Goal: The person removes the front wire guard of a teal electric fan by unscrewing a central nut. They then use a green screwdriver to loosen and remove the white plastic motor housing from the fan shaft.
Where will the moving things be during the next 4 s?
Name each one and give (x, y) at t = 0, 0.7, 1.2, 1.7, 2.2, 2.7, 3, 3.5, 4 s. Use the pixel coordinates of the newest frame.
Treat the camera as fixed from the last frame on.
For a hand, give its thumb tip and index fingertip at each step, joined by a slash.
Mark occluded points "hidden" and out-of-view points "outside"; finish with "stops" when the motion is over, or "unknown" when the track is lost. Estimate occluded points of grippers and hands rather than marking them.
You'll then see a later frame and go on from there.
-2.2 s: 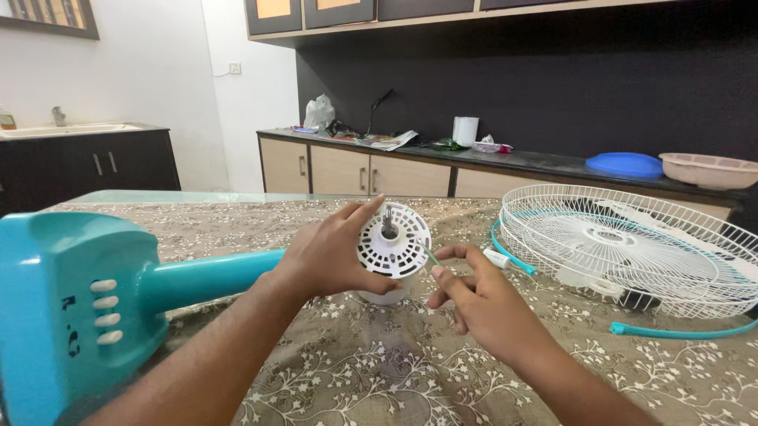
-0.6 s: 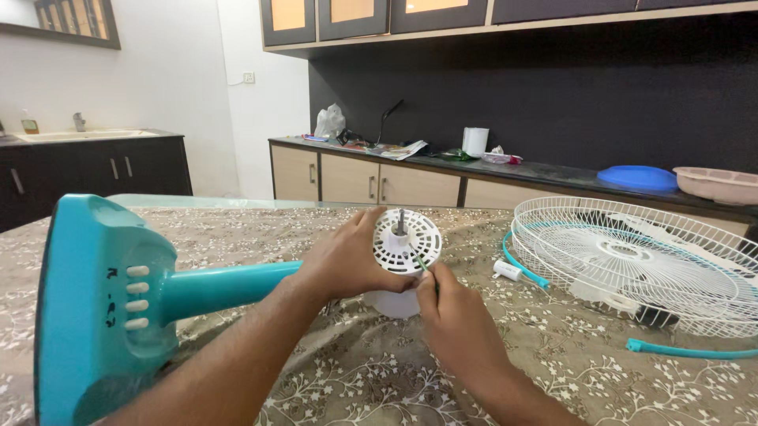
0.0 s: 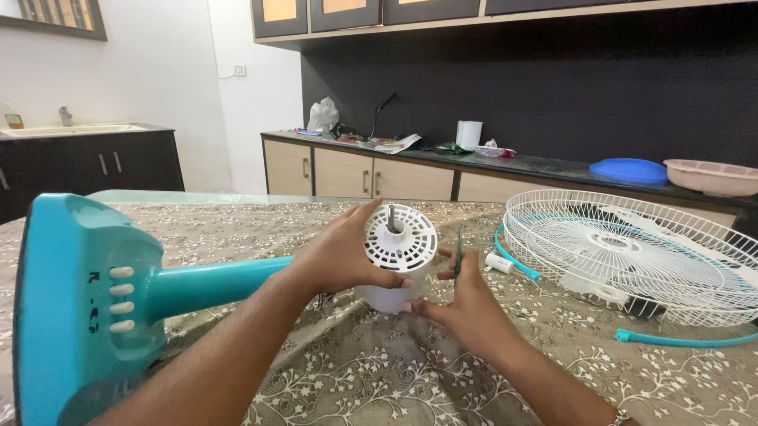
teal electric fan body: (220, 284) (225, 281) (226, 281) (229, 277) (231, 277) (234, 275) (241, 278) stops
white slotted round motor cover: (399, 239) (394, 233) (400, 241) (399, 251) (407, 263) (407, 276) (410, 292) (410, 297) (410, 299)
green screwdriver: (457, 259) (539, 311) (554, 328) (571, 347) (555, 281) (520, 235) (486, 233) (437, 226) (424, 223)
left hand: (399, 284)/(373, 195) (401, 286)/(366, 195) (403, 298)/(369, 197) (400, 313)/(379, 203) (390, 316)/(367, 227) (382, 312)/(380, 239) (382, 313)/(385, 257) (380, 322)/(383, 262) (379, 325)/(398, 259)
right hand: (404, 303)/(446, 252) (532, 319)/(541, 317) (483, 278)/(497, 279) (501, 289)/(539, 283) (559, 284)/(557, 290) (529, 208)/(514, 227) (497, 208)/(495, 205) (439, 200)/(445, 210) (411, 194)/(410, 201)

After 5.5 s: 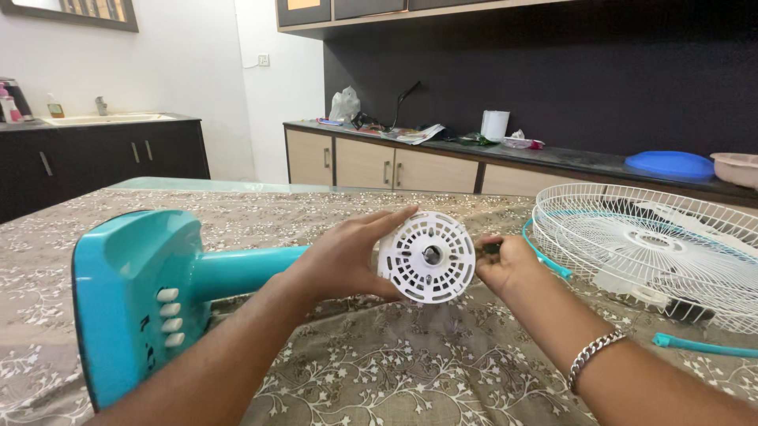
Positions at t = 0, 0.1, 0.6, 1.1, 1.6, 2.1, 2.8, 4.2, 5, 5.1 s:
white slotted round motor cover: (430, 257) (429, 253) (425, 247) (429, 254) (428, 259) (426, 260) (419, 249) stops
green screwdriver: (488, 248) (481, 249) (469, 262) (480, 242) (492, 220) (512, 204) (503, 270) (473, 274) (497, 274) (489, 270)
left hand: (402, 301)/(415, 202) (403, 300)/(412, 196) (401, 294)/(415, 189) (395, 303)/(418, 198) (398, 303)/(425, 197) (401, 302)/(424, 203) (406, 293)/(417, 203) (407, 291)/(397, 199) (420, 300)/(404, 201) (418, 297)/(407, 199)
right hand: (491, 237)/(493, 236) (483, 241)/(482, 240) (456, 244)/(450, 258) (461, 222)/(428, 232) (470, 212)/(474, 210) (501, 196)/(505, 194) (530, 233)/(502, 250) (434, 249)/(435, 259) (522, 246)/(507, 254) (515, 230)/(491, 249)

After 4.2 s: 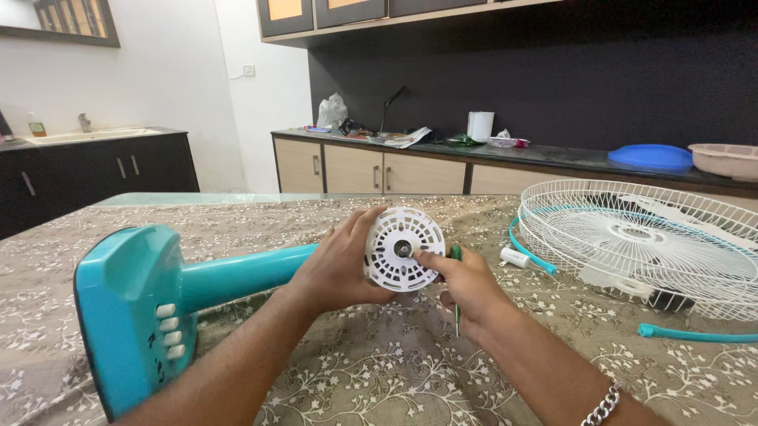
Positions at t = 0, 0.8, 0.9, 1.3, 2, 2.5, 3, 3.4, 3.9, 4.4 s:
white slotted round motor cover: (404, 250) (404, 253) (407, 251) (399, 254) (404, 266) (404, 268) (403, 292) (398, 321) (403, 351) (413, 231)
green screwdriver: (456, 278) (483, 278) (474, 274) (452, 272) (457, 276) (461, 283) (467, 298) (471, 307) (461, 313) (492, 222)
left hand: (393, 298)/(380, 207) (406, 306)/(386, 209) (404, 303)/(389, 207) (398, 305)/(377, 207) (405, 286)/(391, 217) (412, 269)/(396, 188) (402, 311)/(397, 241) (396, 327)/(401, 270) (395, 348)/(409, 285) (386, 248)/(390, 233)
right hand: (418, 255)/(420, 265) (506, 249)/(492, 257) (498, 233)/(476, 253) (417, 272)/(422, 278) (435, 263)/(431, 281) (433, 270)/(430, 279) (432, 299)/(430, 292) (433, 317)/(429, 315) (432, 324)/(422, 322) (466, 224)/(454, 210)

